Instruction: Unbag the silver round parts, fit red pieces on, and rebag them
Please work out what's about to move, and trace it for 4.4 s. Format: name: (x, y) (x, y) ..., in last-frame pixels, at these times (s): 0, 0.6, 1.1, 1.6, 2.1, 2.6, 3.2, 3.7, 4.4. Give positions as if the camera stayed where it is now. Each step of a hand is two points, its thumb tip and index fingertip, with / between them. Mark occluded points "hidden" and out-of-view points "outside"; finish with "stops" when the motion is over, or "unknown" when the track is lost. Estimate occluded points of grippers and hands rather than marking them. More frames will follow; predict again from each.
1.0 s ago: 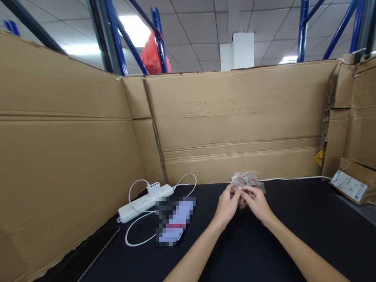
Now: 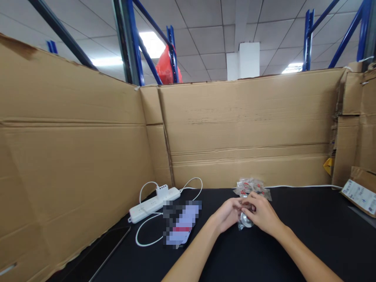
small clear zip bag: (244, 220) (247, 220) (238, 207) (238, 193) (243, 194) (239, 197) (226, 198) (229, 198) hidden
silver round disc: (246, 220) (246, 219) (239, 206) (238, 193) (246, 197) (250, 200) (255, 201) stops
left hand: (243, 210)/(253, 203) (252, 213)/(253, 210) (246, 200)/(238, 196) (241, 190)/(234, 184) (244, 192)/(242, 184) (239, 190)/(237, 193) (222, 200)/(216, 195) (232, 203)/(227, 200) (233, 192)/(230, 194)
right hand: (244, 207)/(242, 207) (251, 196)/(251, 201) (255, 191)/(256, 193) (248, 198)/(250, 199) (250, 196)/(251, 196) (252, 196)/(253, 197) (254, 195)/(255, 196) (255, 194)/(255, 195) (254, 195)/(256, 198)

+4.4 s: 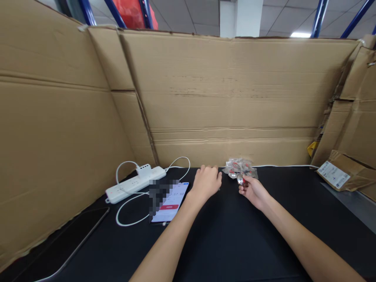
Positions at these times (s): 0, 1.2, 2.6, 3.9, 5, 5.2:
silver round disc: (240, 180) (233, 183) (251, 181) hidden (240, 187) (241, 187)
left hand: (221, 173)/(218, 174) (234, 179)/(235, 178) (228, 185)/(225, 185) (224, 185)/(225, 183) (227, 186)/(228, 185) (229, 187)/(230, 186)
right hand: (242, 176)/(243, 179) (232, 182)/(233, 181) (246, 181)/(246, 184) unknown

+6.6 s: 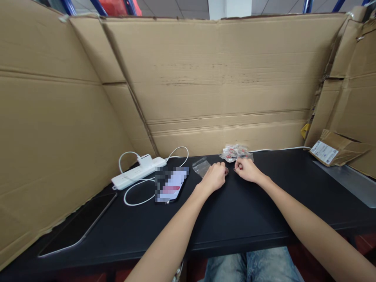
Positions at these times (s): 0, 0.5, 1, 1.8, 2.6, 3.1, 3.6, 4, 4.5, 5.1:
small red piece: hidden (240, 167) (240, 165) (238, 162) (242, 160) (238, 160) (232, 161) (235, 160) (238, 160) (231, 164)
left hand: (224, 171)/(225, 173) (218, 173)/(222, 175) (216, 175)/(222, 174) (226, 165)/(222, 173) (220, 168)/(226, 169) (229, 171)/(234, 169) (231, 164)/(234, 156) (225, 159)/(226, 157) (224, 170)/(221, 169) (228, 165)/(230, 167)
right hand: (238, 169)/(236, 171) (238, 170)/(236, 173) (239, 168)/(238, 172) (237, 164)/(236, 167) (243, 161)/(238, 162) (245, 164)/(243, 165) (230, 163)/(232, 162) (236, 155)/(238, 156) (236, 158)/(235, 156) (228, 164)/(227, 162)

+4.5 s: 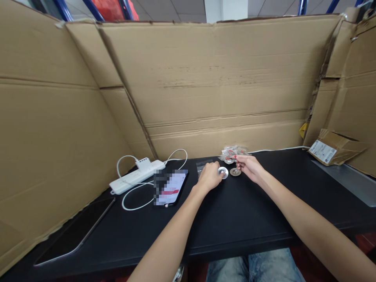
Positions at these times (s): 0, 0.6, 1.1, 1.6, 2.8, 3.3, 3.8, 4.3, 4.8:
silver round disc: (223, 172) (226, 169) (226, 169) (227, 169) (227, 168) (227, 168) (225, 165) (225, 165) (230, 166)
small red piece: (237, 161) (230, 165) (229, 166) (231, 167) (230, 167) (229, 166) hidden hidden hidden
left hand: (223, 172)/(220, 171) (227, 167)/(229, 168) (229, 166)/(230, 169) (227, 167)/(230, 168) (229, 168)/(229, 168) (228, 169)/(228, 168) (228, 166)/(226, 164) (226, 164)/(225, 163) (230, 163)/(228, 166)
right hand: (235, 159)/(233, 157) (227, 166)/(226, 164) (229, 167)/(226, 167) (230, 168)/(227, 168) (231, 168)/(227, 169) (230, 168)/(227, 167) (227, 163)/(227, 159) (226, 166)/(228, 160) (227, 172)/(226, 161)

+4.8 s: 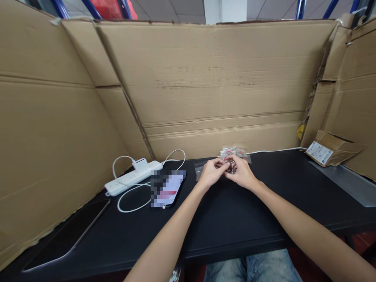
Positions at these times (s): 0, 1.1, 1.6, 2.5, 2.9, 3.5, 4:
silver round disc: (229, 167) (221, 172) hidden hidden hidden hidden hidden
silver round disc: (233, 173) (233, 173) (233, 173) (226, 166) stops
left hand: (228, 164)/(227, 166) (222, 171)/(220, 170) (232, 174)/(234, 164) (228, 167)/(232, 166) (232, 166)/(230, 163) (231, 166)/(230, 162) (231, 166)/(227, 163)
right hand: (225, 173)/(225, 161) (244, 172)/(244, 172) (243, 166)/(241, 167) (230, 168)/(228, 168) (233, 165)/(230, 166) (233, 164)/(231, 166) (229, 166)/(228, 167)

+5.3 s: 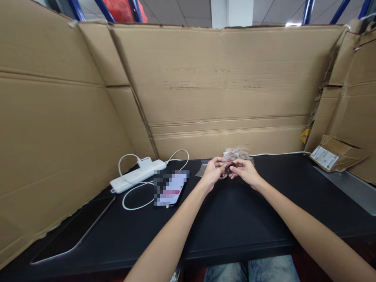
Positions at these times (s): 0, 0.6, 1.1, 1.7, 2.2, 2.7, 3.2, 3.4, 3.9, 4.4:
silver round disc: (223, 175) (223, 175) (223, 175) (224, 174) (225, 172) (227, 168) (228, 167) stops
silver round disc: (230, 168) (230, 169) (232, 169) (240, 164) (236, 165) (229, 166) (229, 164) (229, 164) (233, 166) (232, 165)
left hand: (231, 166)/(226, 162) (229, 168)/(227, 164) (232, 169)/(230, 169) (222, 169)/(222, 168) (225, 170)/(223, 170) (226, 164)/(229, 165) (227, 160)/(229, 162) (227, 159)/(228, 161) (231, 164)/(231, 164) (228, 161)/(228, 162)
right hand: (229, 168)/(230, 167) (230, 168)/(230, 167) (233, 166)/(232, 165) (241, 164)/(240, 163) (237, 163)/(235, 162) (232, 166)/(225, 163) (231, 166)/(225, 161) (230, 167)/(226, 162) (229, 171)/(226, 160) (230, 168)/(228, 159)

